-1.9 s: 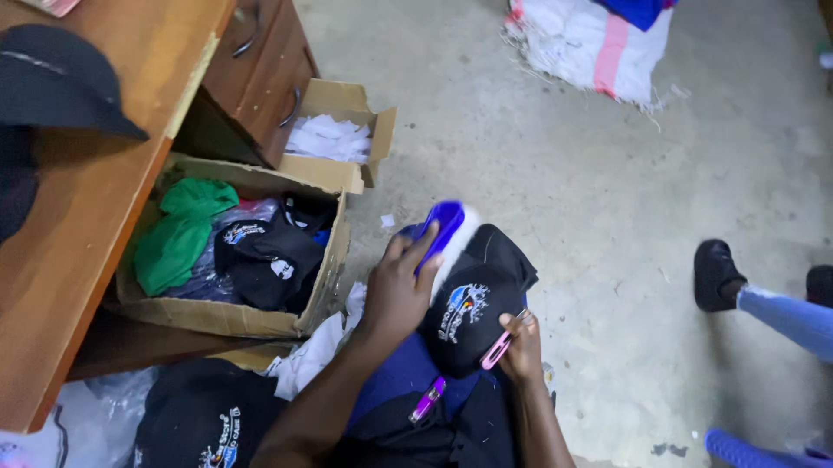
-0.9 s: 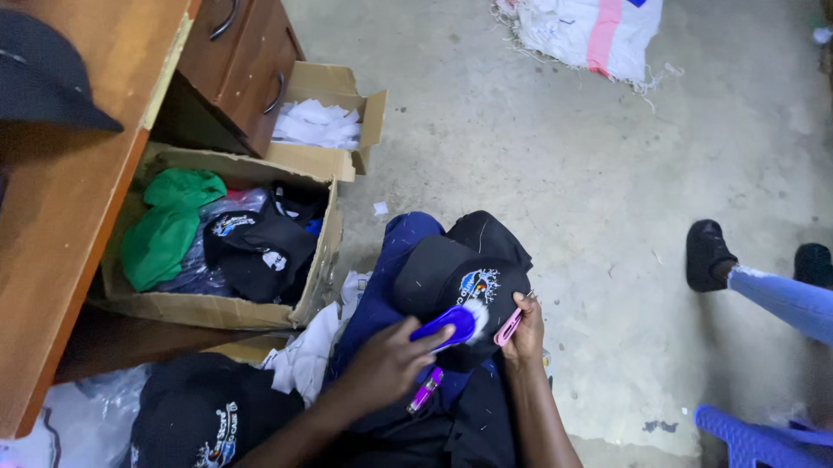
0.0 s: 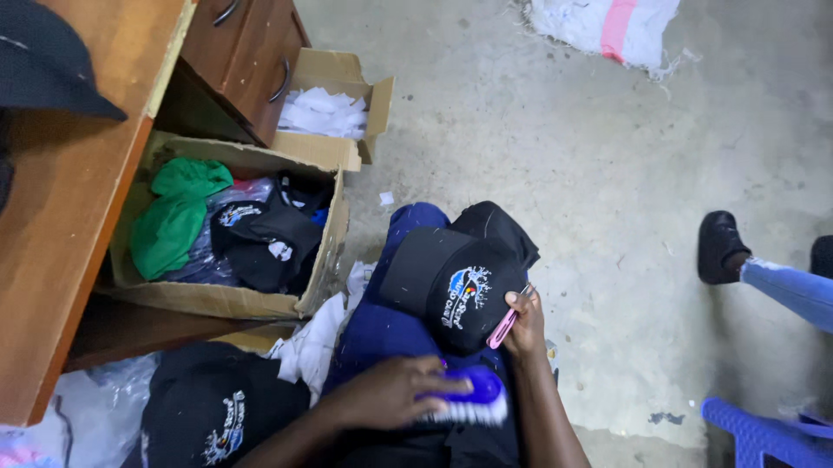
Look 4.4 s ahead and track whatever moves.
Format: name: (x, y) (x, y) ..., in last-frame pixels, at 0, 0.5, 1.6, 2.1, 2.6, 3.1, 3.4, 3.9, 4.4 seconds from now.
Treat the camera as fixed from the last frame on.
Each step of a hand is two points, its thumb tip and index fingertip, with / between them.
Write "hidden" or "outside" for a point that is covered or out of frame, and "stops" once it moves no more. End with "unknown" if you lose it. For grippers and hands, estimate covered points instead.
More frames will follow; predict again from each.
black cap with embroidered logo: (458, 286) (454, 285) (471, 268) stops
pink thread snips: (506, 322) (503, 325) (452, 304) (462, 303) (463, 303) (469, 303) (464, 301) stops
left hand: (447, 414)/(467, 394) (482, 363)/(481, 363) (457, 330)/(459, 298) (460, 323)/(465, 296) stops
right hand: (506, 303)/(500, 277) (505, 304)/(501, 282) (495, 308)/(504, 283) (489, 303)/(496, 279) (489, 306)/(497, 281) (489, 303)/(495, 283) (491, 303)/(495, 285) (490, 305)/(496, 286) (484, 308)/(494, 286)

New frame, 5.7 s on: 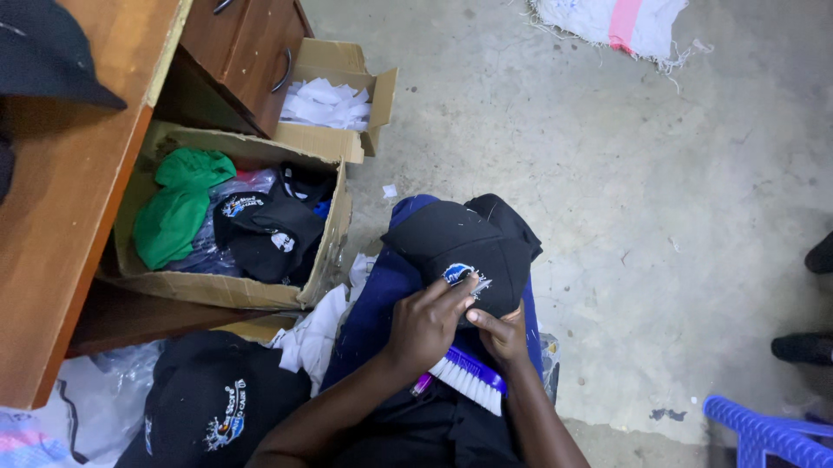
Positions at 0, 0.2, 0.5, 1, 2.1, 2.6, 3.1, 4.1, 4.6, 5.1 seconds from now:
black cap with embroidered logo: (462, 260) (461, 262) (465, 259) (465, 259) (485, 237) (472, 246) (470, 266) (479, 268) stops
pink thread snips: (466, 294) (450, 280) (458, 283) (457, 277) (502, 308) (484, 323) hidden hidden hidden hidden
purple lighter: (422, 383) (422, 383) (422, 383) (422, 383) hidden (424, 313) (428, 300) (433, 307) (435, 297) (441, 299)
left hand: (470, 310)/(480, 285) (452, 301)/(456, 271) (455, 305)/(460, 279) (458, 299)/(463, 272) (435, 390)/(433, 367) (417, 311)/(432, 327) (430, 292)/(422, 325) (425, 298)/(412, 330) (440, 298)/(423, 328) (447, 299)/(429, 328)
right hand: (469, 318)/(478, 294) (470, 317)/(485, 278) (479, 315)/(494, 273) (479, 313)/(489, 277) (509, 293)/(519, 292) (483, 311)/(483, 291) (464, 336)/(460, 321) (470, 331)/(467, 326) (462, 332)/(458, 327) (459, 332)/(455, 330)

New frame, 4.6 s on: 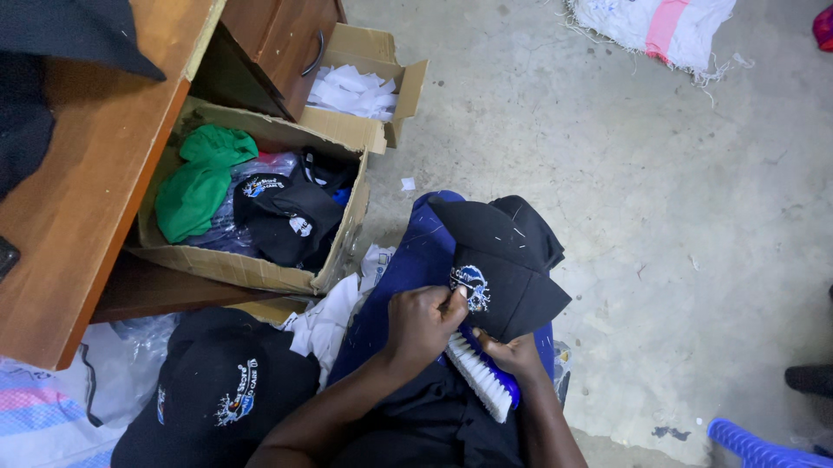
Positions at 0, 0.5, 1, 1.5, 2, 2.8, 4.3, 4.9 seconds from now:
black cap with embroidered logo: (500, 270) (498, 271) (498, 272) (502, 268) (505, 260) (506, 257) (498, 247) (498, 243)
pink thread snips: hidden hidden hidden hidden (506, 339) (515, 339) (503, 321) (502, 301)
purple lighter: (459, 294) (466, 297) (463, 274) hidden hidden hidden (465, 363) (465, 363)
left hand: (464, 295)/(444, 324) (471, 298)/(450, 324) (463, 270)/(442, 303) (452, 259)/(431, 292) (454, 259)/(431, 291) (464, 269)/(440, 299) (507, 361)/(502, 340) (490, 315)/(494, 300)
right hand: (480, 332)/(476, 326) (477, 332)/(473, 328) (480, 336)/(481, 324) (487, 336)/(496, 313) (510, 333)/(520, 293) (524, 330)/(528, 288) (500, 316)/(505, 294) (531, 303)/(507, 282)

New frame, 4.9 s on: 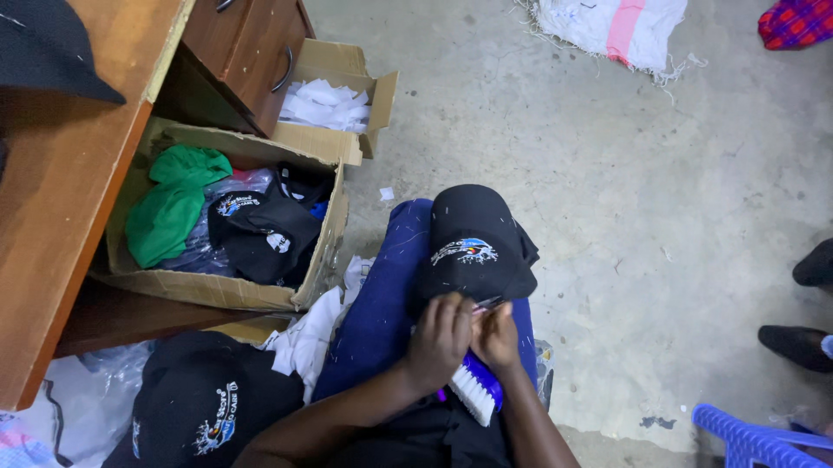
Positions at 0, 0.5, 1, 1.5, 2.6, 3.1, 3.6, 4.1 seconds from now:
black cap with embroidered logo: (474, 251) (469, 259) (467, 268) (461, 272) (456, 276) stops
pink thread snips: (479, 308) (441, 287) (456, 305) (438, 297) hidden (457, 314) (460, 319) (456, 313)
left hand: (468, 322)/(471, 307) (439, 316)/(454, 286) (458, 322)/(470, 296) (453, 323)/(468, 300) (449, 324)/(464, 305) (454, 332)/(463, 307) stops
right hand: (509, 307)/(485, 288) (485, 310)/(499, 280) (476, 328)/(486, 287) (472, 329)/(483, 290) (468, 333)/(475, 298) (468, 334)/(475, 301) stops

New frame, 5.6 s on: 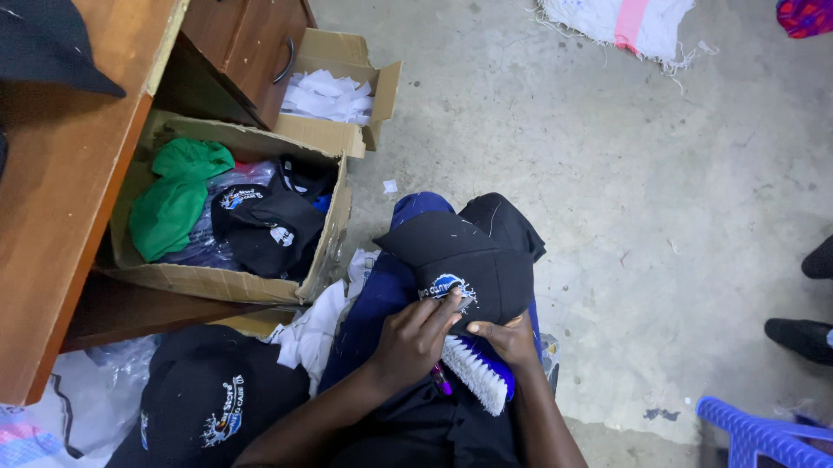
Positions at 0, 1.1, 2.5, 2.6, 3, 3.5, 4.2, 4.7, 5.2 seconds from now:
black cap with embroidered logo: (461, 270) (463, 270) (436, 268) (460, 281) (450, 245) (451, 228) (460, 238) (475, 248) (471, 253)
pink thread snips: (456, 306) (461, 312) (457, 291) (450, 292) (422, 296) (393, 300) (455, 288) hidden hidden
left hand: (456, 321)/(460, 298) (460, 328)/(467, 302) (452, 321)/(457, 323) (440, 259)/(438, 221) (375, 236)/(381, 227) (412, 296)/(397, 315) (464, 293)/(472, 291) (435, 235)/(451, 213) (417, 216)/(426, 210)
right hand: (467, 331)/(476, 297) (469, 330)/(471, 308) (488, 329)/(506, 319) (460, 337)/(477, 285) (545, 269)/(514, 242) (503, 274)/(543, 238) (501, 294)/(495, 292) (501, 288)/(487, 266) (516, 289)/(499, 267)

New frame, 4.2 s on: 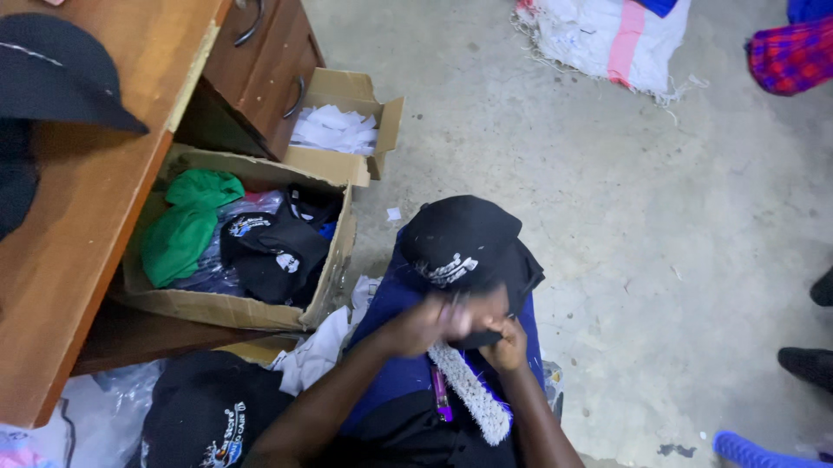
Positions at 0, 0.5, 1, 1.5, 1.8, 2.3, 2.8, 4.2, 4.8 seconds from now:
black cap with embroidered logo: (462, 264) (476, 273) (473, 278) (472, 276) (473, 273) (471, 278) (474, 284) (494, 274) (491, 272)
pink thread snips: (456, 312) hidden hidden hidden (455, 313) (424, 284) (397, 259) (433, 287) (431, 287)
left hand: (464, 317)/(472, 315) (436, 261)/(451, 240) (419, 243)/(428, 237) (394, 247)/(407, 235) (460, 314)/(474, 293) (400, 261)/(396, 239) (410, 262)/(414, 240) (447, 309)/(455, 284) (439, 307)/(450, 289)
right hand: (503, 319)/(498, 317) (503, 313)/(488, 291) (518, 313)/(501, 292) (519, 309)/(501, 289) (518, 306)/(500, 290) (522, 312)/(505, 295) (558, 302)/(512, 281) (543, 338)/(521, 299) (540, 326)/(512, 295)

